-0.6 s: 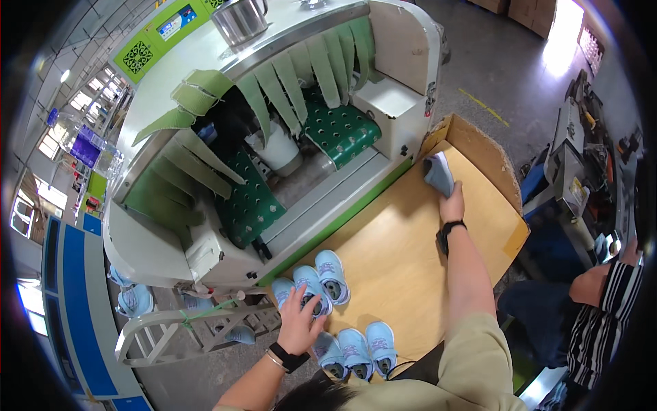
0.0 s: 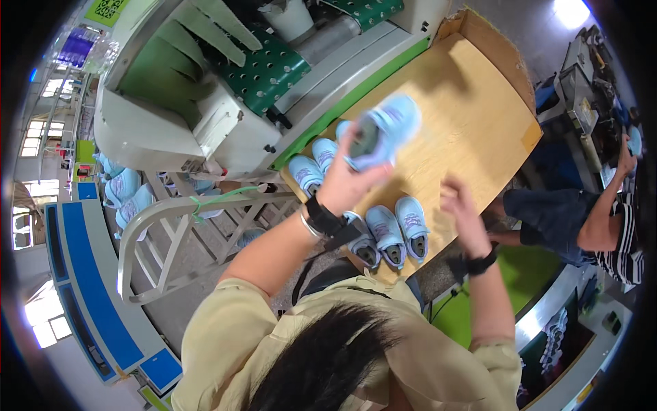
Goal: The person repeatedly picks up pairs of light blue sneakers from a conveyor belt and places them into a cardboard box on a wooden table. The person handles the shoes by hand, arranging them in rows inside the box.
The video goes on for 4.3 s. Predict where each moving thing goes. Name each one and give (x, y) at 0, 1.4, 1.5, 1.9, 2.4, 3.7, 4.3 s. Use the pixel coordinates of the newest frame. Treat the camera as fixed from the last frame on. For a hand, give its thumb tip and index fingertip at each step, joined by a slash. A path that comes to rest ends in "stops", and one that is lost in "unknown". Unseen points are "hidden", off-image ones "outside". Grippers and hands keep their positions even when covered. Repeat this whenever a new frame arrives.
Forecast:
light blue sneaker: (382, 132) (239, 46) (239, 46) (239, 46) (239, 46) hidden hidden
light blue sneaker: hidden (483, 76) (483, 76) (439, 74) (361, 132) (242, 50) (242, 50)
left hand: (385, 165)/(360, 121) (378, 174)/(376, 142) (374, 173)/(372, 144) (371, 179)/(371, 148) (367, 167)/(354, 122) (381, 194)/(374, 158) (377, 206)/(372, 184)
right hand: (439, 202)/(443, 181) (426, 230)/(429, 207) (438, 212)/(445, 190) (438, 98)/(451, 84) (398, 116)/(385, 110) (421, 215)/(424, 176) (416, 256)/(436, 216)

